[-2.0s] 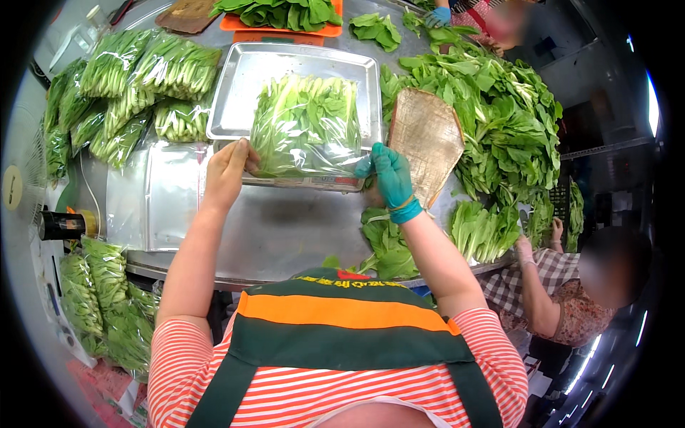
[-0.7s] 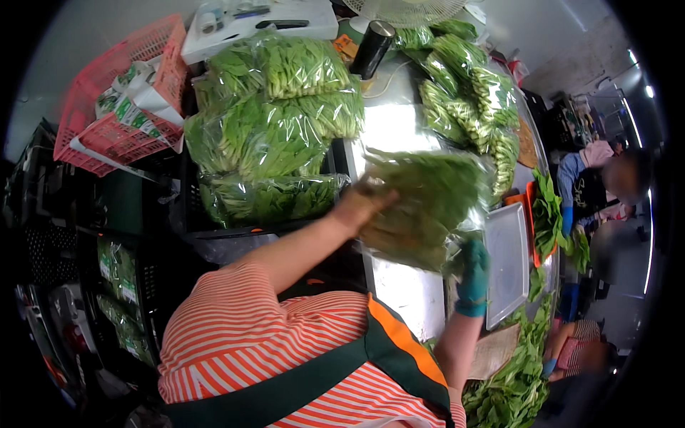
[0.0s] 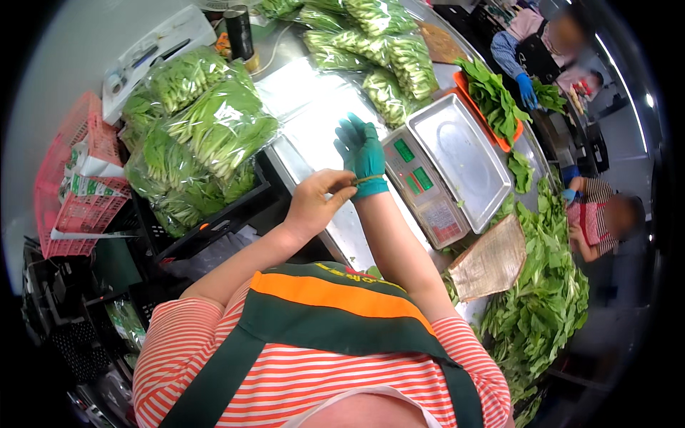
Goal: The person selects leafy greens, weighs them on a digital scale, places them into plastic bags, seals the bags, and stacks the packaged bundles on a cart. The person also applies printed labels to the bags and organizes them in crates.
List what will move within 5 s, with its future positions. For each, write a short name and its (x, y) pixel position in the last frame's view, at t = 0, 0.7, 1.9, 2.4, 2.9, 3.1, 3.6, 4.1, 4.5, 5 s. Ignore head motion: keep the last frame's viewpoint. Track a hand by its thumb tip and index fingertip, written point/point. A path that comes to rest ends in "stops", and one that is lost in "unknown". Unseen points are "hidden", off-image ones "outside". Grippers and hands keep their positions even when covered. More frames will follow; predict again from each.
strip of green and white labels: hidden (94, 187) (94, 187) (100, 184) (114, 208) (100, 213) (108, 194) (95, 202) stops
long strip of green and white labels: (91, 234) (91, 234) (91, 234) (91, 234) (91, 234) (91, 234) (90, 236) (87, 219) (95, 259) (81, 235)
left hand: (354, 194)/(354, 179) (267, 191)/(268, 185) (127, 329)/(118, 344) (101, 192)/(103, 187) (152, 256)/(153, 240) (108, 236)/(118, 221) (80, 232)/(76, 238) (87, 218)/(79, 233) (70, 259)/(71, 250) (69, 303)/(70, 291)
right hand: (368, 122)/(350, 114) (242, 124)/(234, 123) (162, 212)/(164, 215) (166, 233)/(171, 232) (118, 213)/(119, 205) (127, 235)/(123, 230) (124, 201)/(122, 191) (127, 235)/(120, 222) (128, 262)/(119, 247) (99, 254)/(96, 251)

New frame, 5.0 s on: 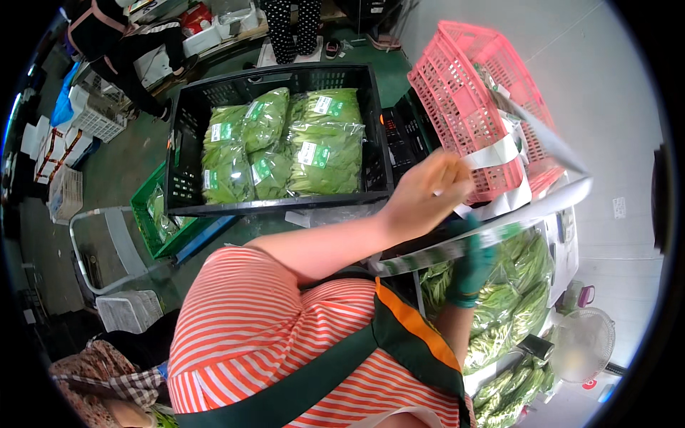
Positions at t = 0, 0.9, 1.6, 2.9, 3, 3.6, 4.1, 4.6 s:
clear bag of leafy greens: hidden hidden hidden (442, 392) (415, 407) (408, 414) stops
clear bag of leafy greens: hidden hidden hidden (445, 337) (445, 337) (445, 337) (445, 337) (457, 379)
long strip of green and white labels: (503, 227) (517, 340) (510, 304) (494, 277) (496, 300) (487, 316) (487, 302) (490, 280)
left hand: (477, 203)/(475, 185) (454, 301)/(470, 287) (415, 221)/(427, 167) (421, 347)/(407, 343) (429, 361)/(415, 358) (431, 351)/(422, 352) (398, 373)/(385, 363) (425, 325)/(414, 328)
right hand: (473, 236)/(474, 223) (494, 344)/(507, 323) (410, 234)/(404, 213) (448, 421)/(451, 421) (432, 423)/(440, 426) (411, 380)/(420, 379) (445, 361)/(469, 365) (468, 400)/(476, 396)

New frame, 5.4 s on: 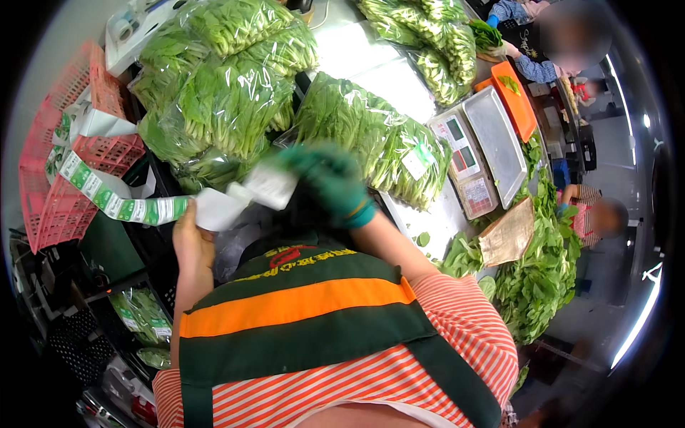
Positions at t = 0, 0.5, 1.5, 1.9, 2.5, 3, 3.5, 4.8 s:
clear bag of leafy greens: (233, 105) (233, 105) (233, 105) (233, 105) (259, 144) (257, 137) (257, 137) (255, 194)
clear bag of leafy greens: (340, 120) (357, 120) (215, 284) (143, 390) stops
long strip of green and white labels: (120, 205) (166, 191) (147, 226) (149, 207) (113, 192) (117, 196) (119, 179) (101, 186)
left hand: (189, 200)/(199, 197) (226, 229)/(236, 228) (209, 308)/(211, 298) (259, 280)/(259, 261) (130, 232)/(154, 222) (157, 213)/(175, 214) (151, 223)/(161, 219) (228, 225)/(218, 213)
right hand: (303, 165)/(299, 159) (383, 95)/(380, 91) (159, 226)/(149, 221) (304, 92)/(304, 84) (280, 109)/(283, 73) (188, 199)/(167, 169) (210, 207)/(198, 195) (405, 116)/(400, 108)

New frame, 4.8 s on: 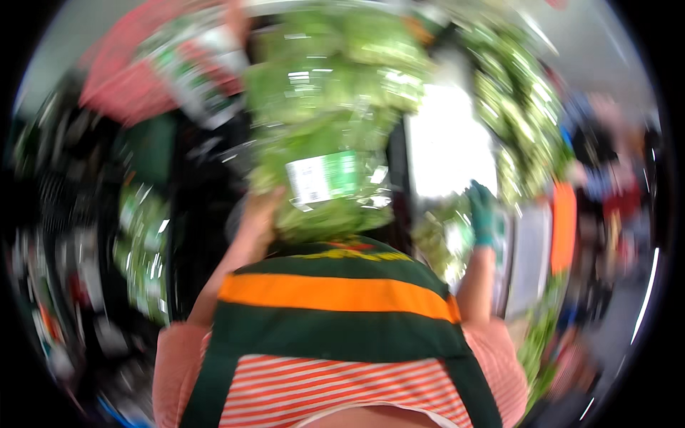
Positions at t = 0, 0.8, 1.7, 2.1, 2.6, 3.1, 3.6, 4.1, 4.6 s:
clear bag of leafy greens: (323, 180) (179, 251) (207, 369) stops
clear bag of leafy greens: (444, 235) (245, 183) (222, 390) stops
black plastic crate: (141, 251) (141, 251) (151, 270) (158, 307) (186, 377) (203, 360) (196, 359) stops
left hand: (285, 189)/(279, 176) (171, 273)/(157, 275) (161, 335)/(159, 336) (188, 358)/(187, 357) (222, 416)/(223, 418) (242, 389)/(254, 391) (204, 382)/(207, 381) (118, 307)/(114, 308) (112, 271)/(110, 269)
right hand: (471, 193)/(470, 184) (311, 148)/(297, 115) (153, 163)/(155, 161) (108, 194)/(112, 198) (130, 318)/(132, 315) (162, 312)/(164, 308) (146, 326)/(153, 327) (95, 288)/(100, 295) (80, 238)/(80, 242)

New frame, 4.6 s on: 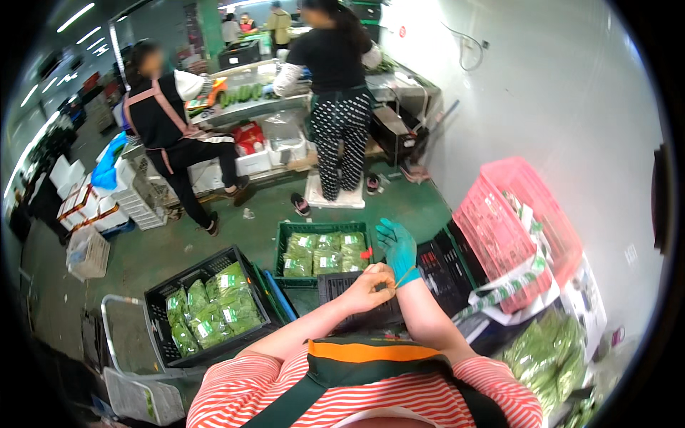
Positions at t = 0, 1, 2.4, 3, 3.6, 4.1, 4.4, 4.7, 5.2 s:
left hand: (392, 291)/(391, 287) (453, 362)/(455, 364) (505, 408)/(505, 407) (480, 407)/(479, 399) (474, 415)/(479, 401) (480, 365)/(479, 368) (490, 364)/(488, 366) (507, 354)/(504, 358) (510, 355)/(510, 356)
right hand: (394, 226)/(384, 221) (479, 390)/(487, 381) (526, 372)/(521, 367) (480, 399)/(475, 392) (475, 400)/(475, 391) (478, 379)/(481, 367) (506, 371)/(499, 362) (525, 361)/(521, 350) (523, 362)/(516, 352)

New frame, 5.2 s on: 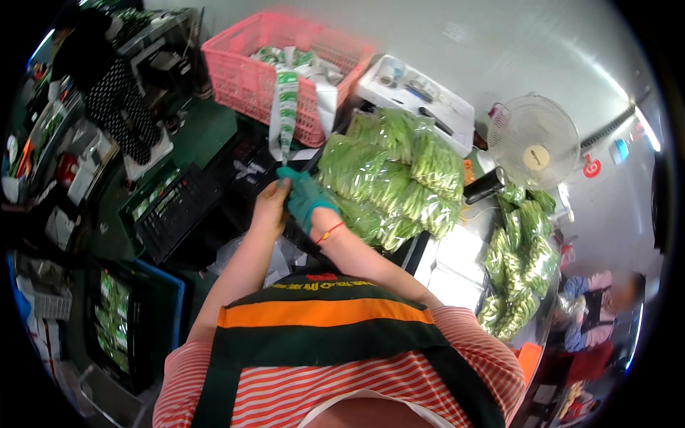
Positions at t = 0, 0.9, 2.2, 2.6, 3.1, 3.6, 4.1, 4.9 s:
teal rubber glove: hidden hidden (303, 247) (284, 219) (263, 215) (426, 326) hidden hidden
left hand: (286, 177)/(294, 178) (316, 212)/(313, 195) (283, 205)/(288, 211) (276, 194)/(278, 202) (262, 201)/(263, 210) (313, 249)/(317, 247) (237, 226)/(235, 223) (231, 279)/(228, 278)
right hand: (304, 176)/(286, 169) (316, 167)/(307, 165) (313, 258)/(307, 251) (290, 208)/(283, 209) (329, 258)/(355, 224) (442, 279)/(450, 275) (439, 100)/(436, 109) (423, 101)/(423, 104)

